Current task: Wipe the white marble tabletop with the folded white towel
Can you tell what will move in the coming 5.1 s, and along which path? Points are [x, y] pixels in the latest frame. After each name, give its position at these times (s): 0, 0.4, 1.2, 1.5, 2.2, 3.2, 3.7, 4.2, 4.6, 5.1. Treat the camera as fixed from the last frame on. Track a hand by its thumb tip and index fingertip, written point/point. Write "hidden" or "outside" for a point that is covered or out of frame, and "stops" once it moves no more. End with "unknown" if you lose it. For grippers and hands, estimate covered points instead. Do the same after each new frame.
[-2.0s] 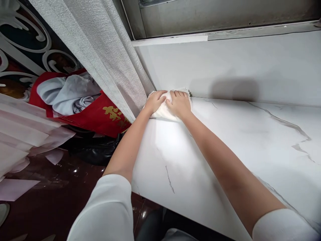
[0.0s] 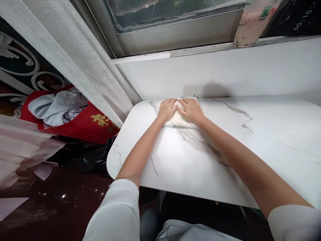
folded white towel: [179, 114] [182, 107] [197, 140] [215, 168] [220, 120] [237, 127] [269, 176] [266, 154] [262, 119] [258, 108]
left hand: [175, 105]/[178, 101] [178, 99]/[181, 96] [195, 130]/[196, 121] [213, 156]/[209, 141] [218, 111]/[219, 106] [235, 118]/[231, 109] [274, 165]/[263, 145] [275, 144]/[265, 131] [265, 108]/[261, 103] [262, 96]/[259, 96]
right hand: [179, 108]/[178, 101] [184, 102]/[181, 96] [201, 133]/[197, 122] [216, 161]/[210, 142] [223, 113]/[217, 105] [240, 121]/[233, 110] [274, 167]/[261, 146] [274, 146]/[263, 131] [266, 112]/[258, 103] [265, 101]/[255, 95]

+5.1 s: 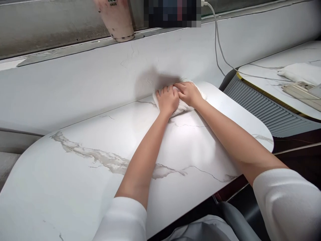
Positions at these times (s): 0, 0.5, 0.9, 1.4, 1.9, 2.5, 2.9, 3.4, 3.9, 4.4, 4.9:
folded white towel: [178, 99] [184, 110] [202, 142] [229, 157] [210, 103] [207, 95] [226, 111] [237, 147] [201, 131] [174, 103] [174, 104]
left hand: [173, 89]/[174, 88] [181, 102]/[178, 97] [206, 133]/[195, 121] [234, 149]/[216, 131] [212, 93]/[202, 90] [211, 86]/[203, 83] [229, 103]/[219, 97] [238, 138]/[227, 125] [200, 122]/[195, 113] [169, 92]/[171, 91] [168, 94]/[169, 92]
right hand: [178, 91]/[172, 88] [185, 104]/[179, 96] [204, 134]/[196, 121] [227, 147]/[215, 131] [208, 96]/[200, 91] [207, 87]/[200, 83] [225, 105]/[216, 96] [235, 139]/[225, 124] [200, 125]/[195, 112] [173, 96]/[169, 91] [172, 98]/[168, 91]

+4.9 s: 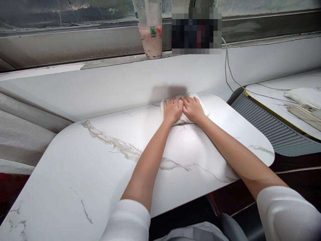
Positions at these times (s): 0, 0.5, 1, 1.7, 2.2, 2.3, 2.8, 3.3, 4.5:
folded white towel: [184, 110] [194, 143] [198, 173] [161, 122] [156, 114] [157, 114] [160, 143] [162, 191] [124, 130]
left hand: [181, 101]/[181, 99] [194, 134]/[190, 124] [194, 164]/[188, 147] [154, 114]/[157, 110] [148, 104]/[153, 103] [149, 105]/[153, 103] [153, 134]/[152, 126] [158, 188]/[155, 165] [113, 124]/[119, 118]
right hand: [183, 105]/[180, 99] [195, 136]/[191, 124] [195, 167]/[190, 148] [159, 117]/[157, 109] [155, 108]/[153, 103] [155, 109]/[153, 102] [155, 137]/[153, 125] [158, 190]/[155, 166] [119, 126]/[118, 118]

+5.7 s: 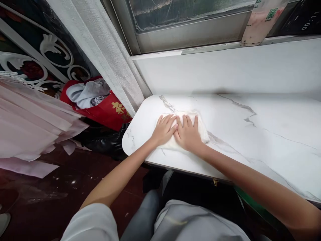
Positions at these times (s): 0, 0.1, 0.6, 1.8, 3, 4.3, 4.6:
folded white towel: [181, 131] [179, 138] [170, 153] [156, 105] [157, 145] [182, 103] [184, 107]
left hand: [175, 124]/[177, 118] [174, 132]/[176, 124] [165, 145]/[168, 134] [152, 97]/[156, 94] [151, 136]/[155, 127] [180, 94]/[181, 92] [182, 100]/[183, 97]
right hand: [176, 129]/[178, 117] [174, 138]/[175, 123] [169, 154]/[166, 136] [155, 97]/[158, 94] [151, 144]/[154, 129] [182, 97]/[181, 92] [184, 104]/[183, 96]

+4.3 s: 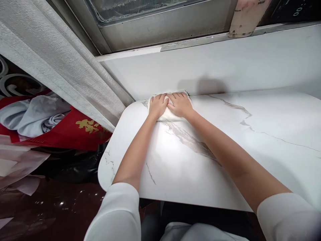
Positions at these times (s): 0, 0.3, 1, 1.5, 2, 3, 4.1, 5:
folded white towel: [170, 108] [173, 114] [201, 177] [211, 153] [213, 111] [228, 136] [263, 126] [267, 108]
left hand: [166, 99]/[168, 95] [169, 106]/[170, 101] [195, 164]/[194, 147] [207, 141]/[204, 129] [211, 102]/[209, 97] [227, 125]/[220, 114] [268, 120]/[262, 108] [274, 102]/[267, 94]
right hand: [169, 102]/[167, 96] [172, 111]/[170, 101] [199, 174]/[193, 151] [209, 149]/[204, 130] [213, 107]/[208, 98] [232, 131]/[222, 117] [270, 118]/[260, 106] [277, 100]/[267, 93]

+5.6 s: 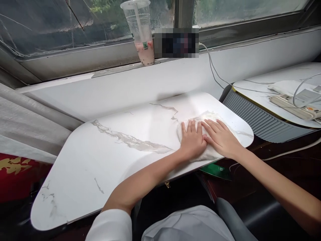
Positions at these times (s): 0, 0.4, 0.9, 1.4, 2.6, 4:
folded white towel: [204, 138] [221, 144] [212, 114] [198, 100] [199, 139] [172, 108]
left hand: [204, 134]/[199, 122] [221, 142]/[213, 127] [209, 110]/[206, 103] [196, 95]/[194, 92] [201, 134]/[197, 122] [168, 101]/[169, 97]
right hand: [203, 136]/[200, 123] [220, 141]/[213, 125] [211, 108]/[206, 103] [197, 93]/[194, 90] [201, 133]/[197, 122] [170, 100]/[169, 96]

